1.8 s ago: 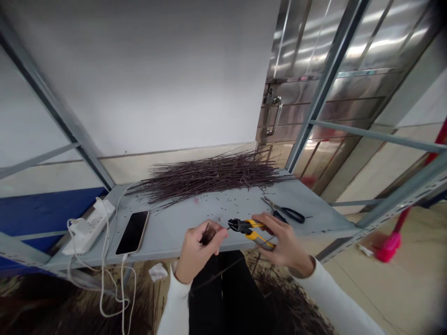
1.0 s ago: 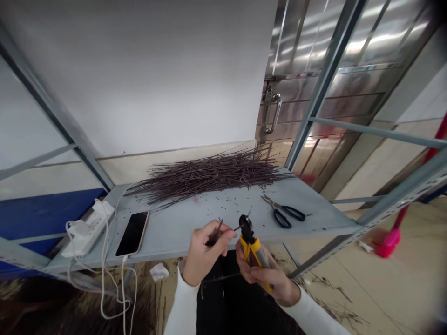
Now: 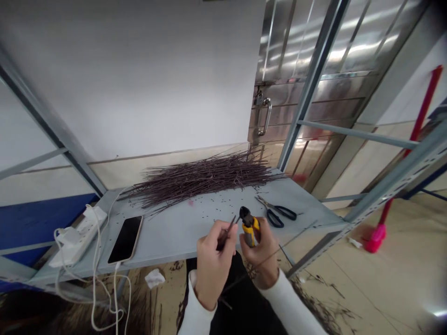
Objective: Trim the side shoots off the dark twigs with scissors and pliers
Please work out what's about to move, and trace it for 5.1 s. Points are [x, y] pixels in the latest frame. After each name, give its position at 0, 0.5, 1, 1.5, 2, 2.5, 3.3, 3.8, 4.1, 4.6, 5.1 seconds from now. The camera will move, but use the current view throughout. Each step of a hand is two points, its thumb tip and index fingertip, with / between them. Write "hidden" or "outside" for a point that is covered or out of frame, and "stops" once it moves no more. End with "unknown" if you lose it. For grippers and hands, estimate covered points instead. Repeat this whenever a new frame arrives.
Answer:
yellow-handled cutting pliers: [249, 228] [317, 222] [234, 211] [236, 214] stops
dark-handled scissors: [275, 211] [275, 211] [275, 211] [275, 211] [275, 211] [275, 211] [272, 207] [275, 210] [282, 206] [247, 226] [241, 222]
small bunch of dark branching twigs: [223, 239] [184, 234] [182, 226] [189, 216] [189, 231] [198, 229] [194, 217] [190, 217] [189, 219] [187, 219] [194, 221]
left hand: [231, 230]/[231, 246] [192, 219]/[195, 229] [192, 212]/[194, 223] [199, 201]/[200, 211] [199, 201]/[199, 202] [203, 245]/[197, 230] [201, 229]/[202, 238] [202, 225]/[202, 236] [200, 228]/[204, 242] [199, 229]/[202, 244] [204, 234]/[206, 249]
right hand: [245, 231]/[252, 224] [289, 212]/[294, 212] [235, 221]/[236, 210] [227, 233]/[213, 236] [210, 251]/[210, 252] [203, 229]/[204, 229] [265, 213]/[265, 207] [279, 216]/[280, 212] [282, 211]/[285, 205] [242, 238]/[238, 229] [231, 230]/[236, 226]

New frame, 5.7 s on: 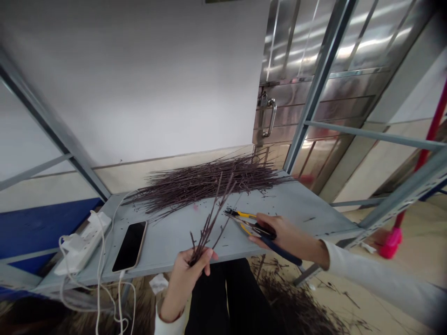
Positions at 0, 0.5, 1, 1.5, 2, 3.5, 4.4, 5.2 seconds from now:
yellow-handled cutting pliers: [242, 219] [242, 219] [242, 219] [242, 219] [242, 219] [242, 219] [243, 218] [250, 234]
dark-handled scissors: [264, 236] [267, 236] [286, 265] [273, 264] [266, 247] [287, 232] [284, 218] [284, 218]
small bunch of dark branching twigs: [205, 234] [231, 247] [226, 254] [222, 249] [208, 240] [188, 232] [193, 232] [196, 235]
left hand: [214, 249]/[217, 260] [214, 263]/[222, 251] [214, 268]/[222, 258] [220, 260]/[228, 264] [218, 251]/[223, 259] [203, 241]/[206, 248] [206, 247]/[212, 254] [207, 250]/[214, 257]
right hand: [252, 238]/[264, 234] [253, 230]/[262, 227] [256, 244]/[276, 238] [246, 243]/[263, 234] [248, 243]/[256, 233] [278, 231]/[282, 223] [249, 231]/[247, 215] [252, 247]/[244, 228]

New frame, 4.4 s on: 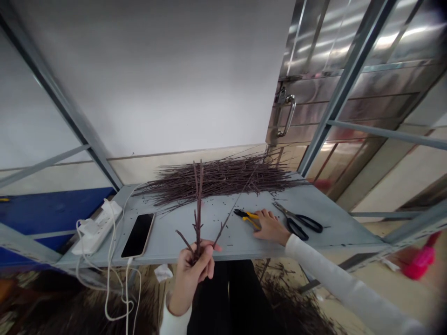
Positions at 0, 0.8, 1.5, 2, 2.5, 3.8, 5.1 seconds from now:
yellow-handled cutting pliers: [249, 218] [254, 238] [248, 221] [245, 217] [248, 247] [250, 247] [249, 242]
small bunch of dark branching twigs: [198, 228] [201, 231] [210, 230] [219, 234] [206, 227] [217, 228] [211, 229]
left hand: [211, 245]/[216, 252] [212, 247]/[218, 255] [218, 243]/[224, 250] [226, 240]/[231, 248] [216, 237]/[218, 248] [221, 239]/[223, 250] [219, 243]/[220, 256]
right hand: [255, 232]/[254, 215] [259, 249]/[251, 229] [253, 231]/[249, 215] [244, 223]/[246, 211] [251, 262]/[244, 258] [238, 257]/[243, 255] [246, 256]/[241, 238]

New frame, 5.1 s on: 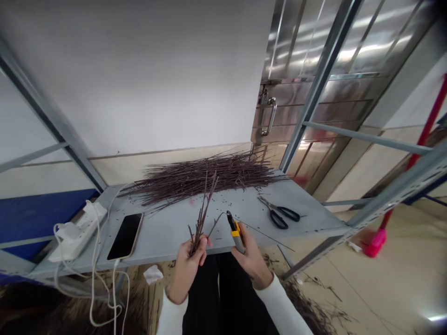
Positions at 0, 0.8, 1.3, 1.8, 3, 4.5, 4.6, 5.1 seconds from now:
yellow-handled cutting pliers: [235, 233] [238, 240] [287, 238] [260, 222] [241, 218] stops
small bunch of dark branching twigs: [200, 223] [206, 227] [195, 226] [190, 223] [208, 239] [214, 249] [217, 250] [216, 254]
left hand: [208, 235]/[209, 248] [204, 240]/[204, 254] [202, 240]/[200, 253] [201, 236]/[202, 247] [209, 247]/[214, 255] [190, 281]/[190, 274] [191, 282]/[192, 276] [186, 292]/[183, 303]
right hand: [234, 246]/[229, 230] [243, 261]/[240, 254] [275, 252]/[275, 252] [252, 227]/[257, 223] [208, 239]/[210, 245] [221, 187]/[227, 193] [219, 191]/[224, 197] [267, 192]/[257, 200]

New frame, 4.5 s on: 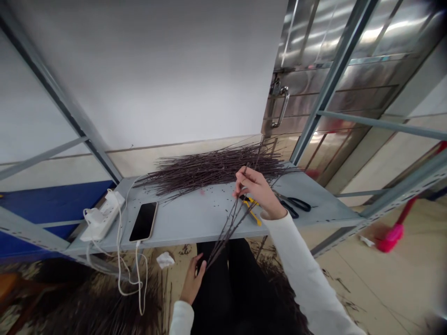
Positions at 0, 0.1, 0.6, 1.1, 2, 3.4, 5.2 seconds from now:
dark-handled scissors: [291, 204] [291, 204] [291, 204] [291, 204] [291, 204] [291, 204] [339, 179]
small bunch of dark branching twigs: [227, 233] [230, 233] [231, 235] [227, 213] [219, 206] [227, 210] [230, 208]
left hand: [204, 262]/[203, 257] [205, 262]/[205, 258] [202, 269]/[199, 279] [203, 250]/[206, 249] [202, 242]/[203, 246] [203, 258]/[207, 251] [217, 209]/[218, 221]
right hand: [236, 173]/[240, 180] [234, 177]/[238, 184] [284, 174]/[272, 183] [243, 204]/[241, 203] [222, 214]/[222, 209] [220, 215]/[218, 215] [322, 173]/[320, 190]

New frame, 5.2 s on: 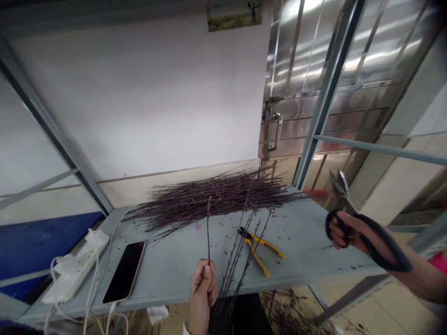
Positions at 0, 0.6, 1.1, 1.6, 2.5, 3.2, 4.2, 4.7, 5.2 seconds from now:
dark-handled scissors: [360, 225] [305, 240] [254, 254] [260, 244] [279, 243] [273, 260] [274, 252] [268, 249] [262, 246]
small bunch of dark branching twigs: [227, 261] [222, 271] [222, 271] [219, 271] [220, 256] [209, 261] [212, 260] [214, 258] [218, 259]
left hand: [210, 264]/[212, 278] [207, 273]/[211, 287] [209, 275]/[216, 289] [201, 275]/[205, 288] [216, 257]/[213, 251] [210, 254]/[210, 248] [206, 285]/[207, 288] [213, 290]/[211, 294] [214, 292]/[218, 297]

